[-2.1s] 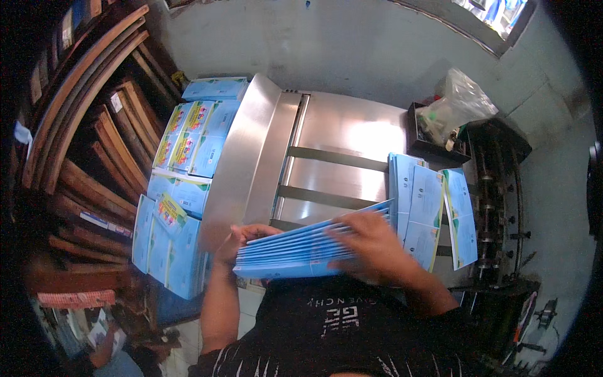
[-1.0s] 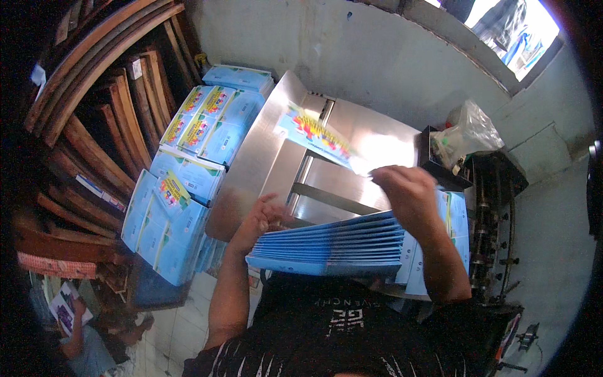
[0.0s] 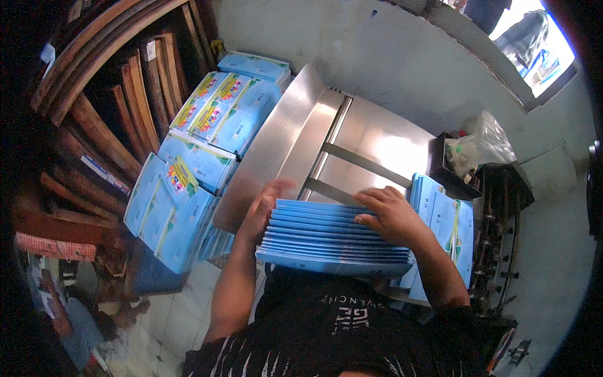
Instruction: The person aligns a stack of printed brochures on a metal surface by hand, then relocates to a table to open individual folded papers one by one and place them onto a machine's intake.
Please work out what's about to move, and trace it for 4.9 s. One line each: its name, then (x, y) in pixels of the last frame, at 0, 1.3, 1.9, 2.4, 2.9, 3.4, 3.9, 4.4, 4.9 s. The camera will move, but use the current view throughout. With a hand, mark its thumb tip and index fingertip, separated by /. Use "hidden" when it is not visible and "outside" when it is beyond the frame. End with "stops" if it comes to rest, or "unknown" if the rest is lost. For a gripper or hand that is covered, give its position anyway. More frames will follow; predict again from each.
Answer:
stack of blue brochures: (332, 238) (342, 226) (338, 248) (341, 248) (339, 239) (348, 256) (342, 258) (336, 253) (340, 247)
left hand: (266, 198)/(286, 183) (285, 199)/(306, 206) (301, 228)/(314, 220) (311, 214)/(317, 211) (260, 185)/(267, 168) (279, 248)/(308, 243) (286, 256)/(294, 249) (262, 226)/(286, 222) (264, 231)/(277, 214)
right hand: (356, 222)/(357, 208) (365, 269)/(359, 264) (387, 194)/(387, 188) (393, 158)/(386, 153) (370, 196)/(356, 185) (372, 166)/(363, 161) (357, 215)/(344, 183) (360, 238)/(363, 228) (422, 239)/(402, 219)

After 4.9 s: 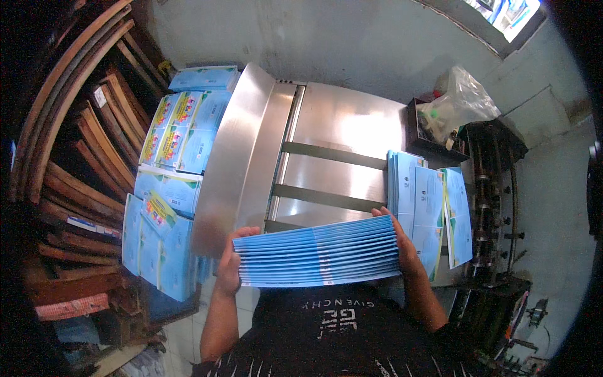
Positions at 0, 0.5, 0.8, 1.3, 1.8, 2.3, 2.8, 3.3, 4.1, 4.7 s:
stack of blue brochures: (318, 253) (320, 238) (320, 233) (326, 235) (319, 227) (320, 223) (326, 228) (319, 253) (313, 247) (308, 232)
left hand: (237, 253)/(250, 230) (250, 241)/(254, 233) (249, 234)/(252, 228) (252, 235)/(253, 227) (251, 227)/(255, 221) (248, 224)/(251, 223) (250, 227)/(252, 223) (248, 238)/(255, 227) (275, 301)/(253, 236) (266, 266)/(226, 229)
right hand: (405, 229)/(383, 206) (360, 276)/(353, 261) (356, 275)/(345, 264) (380, 184)/(377, 175) (354, 278)/(352, 269) (360, 279)/(353, 268) (420, 169)/(412, 153) (353, 279)/(340, 215) (365, 246)/(364, 220) (364, 246)/(382, 195)

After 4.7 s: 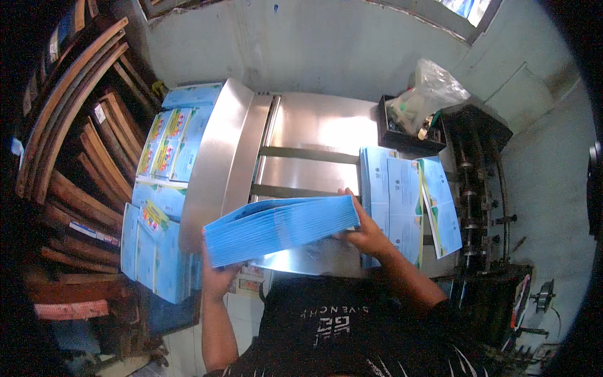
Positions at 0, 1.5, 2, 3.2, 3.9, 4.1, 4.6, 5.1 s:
stack of blue brochures: (281, 229) (284, 241) (301, 217) (381, 206) (336, 232) (330, 240) (322, 257) (326, 259)
loose pile of blue brochures: (393, 205) (393, 205) (389, 219) (374, 205) hidden hidden hidden hidden
left hand: (244, 263)/(208, 231) (294, 251)/(281, 236) (282, 247)/(273, 228) (383, 201)/(371, 194) (323, 265)/(342, 210) (325, 266)/(342, 213) (273, 269)/(275, 232) (234, 222)/(262, 225)
right hand: (336, 241)/(350, 191) (335, 230)/(330, 214) (410, 230)/(425, 214) (394, 220)/(394, 200) (416, 248)/(432, 215) (354, 271)/(365, 213) (373, 278)/(375, 243) (413, 246)/(379, 242)

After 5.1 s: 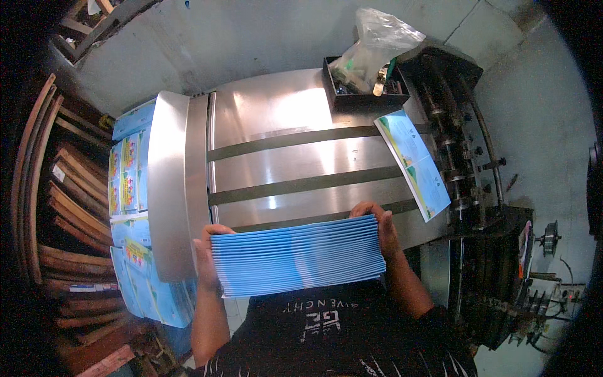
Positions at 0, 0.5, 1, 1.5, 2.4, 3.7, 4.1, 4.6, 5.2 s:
stack of blue brochures: (299, 256) (297, 259) (295, 244) (294, 245) (292, 242) (297, 243) (300, 210) (319, 210) (311, 212)
left hand: (196, 244)/(226, 236) (223, 286)/(213, 236) (257, 282)/(213, 243) (253, 279)/(214, 243) (254, 263)/(228, 239) (266, 256)/(243, 239) (261, 250)/(229, 198) (314, 227)/(306, 198) (257, 247)/(240, 199)
right hand: (392, 220)/(355, 220) (366, 281)/(367, 214) (350, 258)/(367, 206) (351, 254)/(367, 207) (352, 239)/(353, 209) (316, 235)/(311, 205) (345, 214)/(341, 186) (368, 218)/(363, 186) (371, 218)/(365, 186)

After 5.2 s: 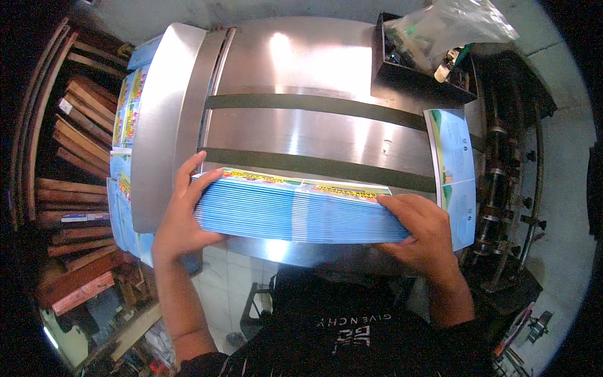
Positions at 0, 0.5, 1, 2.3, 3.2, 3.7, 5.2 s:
stack of blue brochures: (301, 209) (297, 207) (306, 206) (319, 174) (312, 115) (353, 332) (326, 362)
blue folded brochure: (453, 177) (453, 177) (453, 177) (446, 181) (341, 376) outside outside
left hand: (229, 229)/(218, 169) (233, 232)/(203, 171) (230, 224)/(193, 164) (322, 217)/(321, 175) (308, 186)/(316, 134) outside/(366, 375) outside/(340, 370)
right hand: (375, 237)/(382, 198) (361, 261)/(412, 191) (362, 226)/(375, 193) (438, 233)/(446, 221) outside outside outside

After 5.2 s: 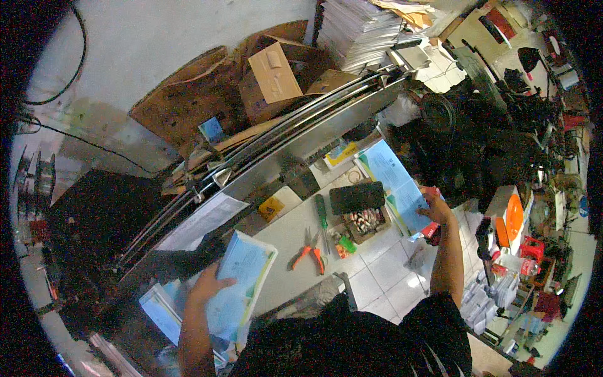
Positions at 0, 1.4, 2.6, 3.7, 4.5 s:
stack of blue brochures: (237, 287) (183, 325) stops
blue folded brochure: (396, 187) (239, 295) (227, 261) (137, 217) (165, 224)
left hand: (236, 285)/(227, 268) (286, 292)/(271, 271) (271, 294)/(256, 284) (261, 333)/(259, 333) (274, 322)/(278, 322)
right hand: (418, 212)/(421, 199) (278, 298)/(260, 284) (229, 252)/(225, 239) (163, 216)/(146, 213) (274, 302)/(248, 279)

